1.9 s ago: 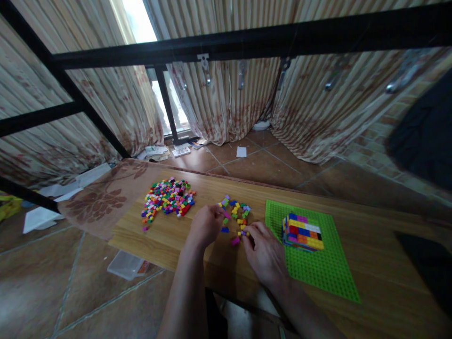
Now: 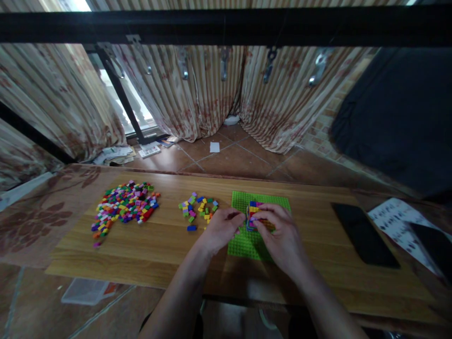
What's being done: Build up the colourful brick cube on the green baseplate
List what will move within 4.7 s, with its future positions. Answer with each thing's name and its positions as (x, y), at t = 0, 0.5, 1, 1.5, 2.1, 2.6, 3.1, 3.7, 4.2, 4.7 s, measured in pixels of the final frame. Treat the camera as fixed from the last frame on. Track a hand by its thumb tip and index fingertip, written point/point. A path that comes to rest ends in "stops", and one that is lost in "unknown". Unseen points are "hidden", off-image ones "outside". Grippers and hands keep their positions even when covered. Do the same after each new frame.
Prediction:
light purple brick: hidden hidden hidden hidden (244, 219) (246, 218) (249, 222) (255, 221) stops
left hand: (246, 216)/(243, 227) (253, 220)/(252, 226) (254, 219)/(253, 224) (247, 215)/(248, 216) (245, 216)/(245, 213) (249, 214)/(249, 220) (253, 220)/(250, 231) (256, 223)/(253, 228) (257, 221)/(255, 224) (260, 221)/(256, 222)
right hand: (256, 219)/(252, 220) (257, 220)/(254, 216) (261, 215)/(264, 203) (269, 210)/(271, 201) (262, 214)/(258, 208) (250, 222)/(245, 219) (252, 224)/(247, 223) (259, 223)/(256, 224) (261, 218)/(262, 216) (262, 217)/(260, 214)

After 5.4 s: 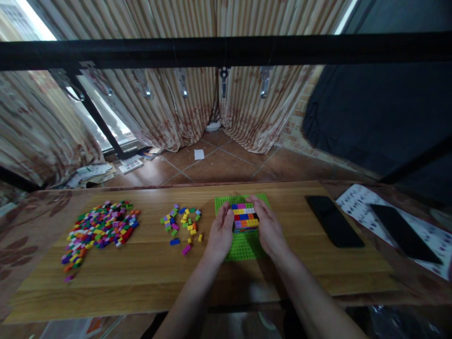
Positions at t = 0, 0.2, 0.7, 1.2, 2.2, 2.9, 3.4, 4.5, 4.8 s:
long blue brick: (175, 242) (175, 242) (175, 242) (175, 242) (175, 242) (175, 242) (175, 242) (159, 236) (154, 230)
left hand: (231, 211)/(231, 204) (238, 211)/(234, 203) (239, 216)/(234, 206) (239, 217)/(233, 207) (179, 211)/(183, 203) (165, 209)/(175, 204) (169, 224)/(180, 220) (161, 240)/(163, 239) (158, 232)/(157, 234)
right hand: (256, 202)/(249, 198) (249, 207)/(245, 200) (250, 211)/(247, 203) (250, 212)/(249, 205) (187, 230)/(191, 211) (188, 221)/(183, 209) (191, 224)/(186, 219) (185, 232)/(182, 229) (184, 233)/(182, 230)

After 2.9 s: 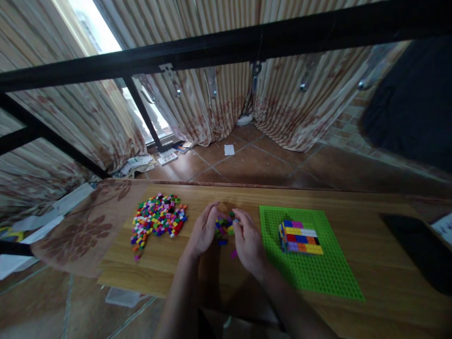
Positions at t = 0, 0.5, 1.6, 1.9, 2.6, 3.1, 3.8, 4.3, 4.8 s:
long blue brick: (222, 242) (222, 242) (209, 234) (204, 227) (221, 224) (265, 223) (295, 221) (302, 221) (314, 226)
blue brick: hidden hidden (228, 231) (229, 231) (234, 223) (314, 206) (315, 220) stops
left hand: (215, 208)/(221, 203) (216, 222)/(226, 219) (211, 238)/(213, 237) (208, 230)/(207, 232) (223, 228)/(223, 225) (264, 227)/(266, 226) (291, 224)/(297, 220) (299, 225)/(301, 224) (311, 233)/(313, 235)
right hand: (236, 223)/(231, 210) (237, 225)/(231, 219) (232, 232)/(228, 229) (231, 233)/(227, 230) (238, 225)/(233, 224) (318, 210)/(310, 202) (320, 223)/(310, 214) (314, 230)/(308, 220) (316, 230)/(308, 219)

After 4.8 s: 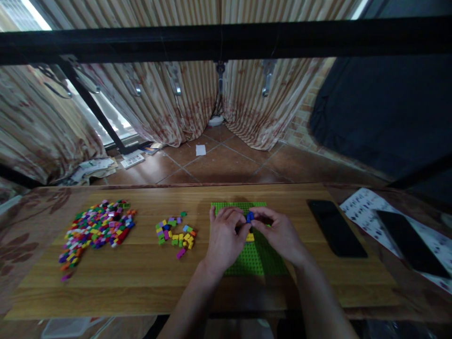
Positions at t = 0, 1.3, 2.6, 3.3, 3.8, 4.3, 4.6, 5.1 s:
long blue brick: (248, 218) (228, 210) stops
left hand: (247, 225)/(247, 227) (228, 215)/(227, 206) (228, 215)/(227, 206) (227, 214)/(227, 206) (228, 215)/(228, 209) stops

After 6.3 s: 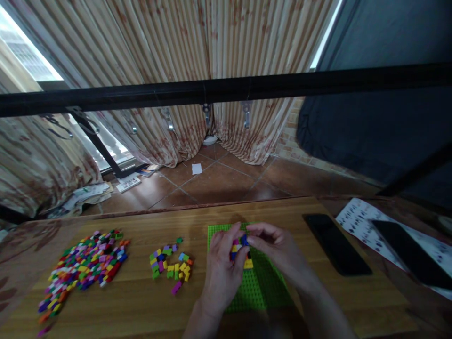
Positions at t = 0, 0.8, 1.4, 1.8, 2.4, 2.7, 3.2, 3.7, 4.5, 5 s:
magenta brick: (177, 287) (177, 287) (177, 287) (177, 287) (177, 287) (177, 287) (177, 287) (177, 287) (155, 284) (141, 281)
left hand: (244, 248)/(242, 226) (238, 246)/(241, 226) (243, 249)/(243, 228) (245, 248)/(244, 225) (232, 242)/(228, 221) (213, 237)/(212, 225) (174, 240)/(173, 232) (166, 281)/(170, 281) (151, 287)/(153, 296) (144, 282)/(153, 279)
right hand: (248, 239)/(245, 231) (247, 238)/(247, 238) (245, 239)/(245, 238) (244, 239)/(245, 237) (256, 229)/(256, 233) (246, 279)/(240, 230) (249, 270)/(243, 225) (246, 272)/(244, 226) (236, 258)/(232, 236) (188, 290)/(175, 284)

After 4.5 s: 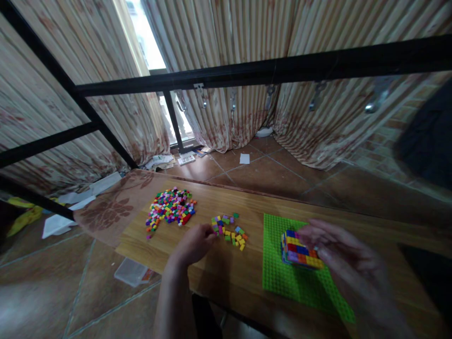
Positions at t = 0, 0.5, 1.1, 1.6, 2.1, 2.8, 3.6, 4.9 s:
magenta brick: (216, 238) (206, 231) (206, 225) (207, 222) (226, 217) (273, 228) stops
small magenta brick: hidden hidden hidden hidden (281, 217) (311, 237) stops
left hand: (215, 238)/(215, 245) (209, 233)/(214, 234) (212, 227)/(214, 228) (214, 225)/(214, 224) (231, 223)/(231, 220) (277, 234)/(280, 233) stops
right hand: (317, 246)/(312, 224) (247, 254)/(236, 245) (223, 235)/(218, 228) (220, 232)/(217, 226) (279, 222)/(275, 211) (312, 241)/(303, 234) (306, 240)/(299, 227) (310, 240)/(304, 234)

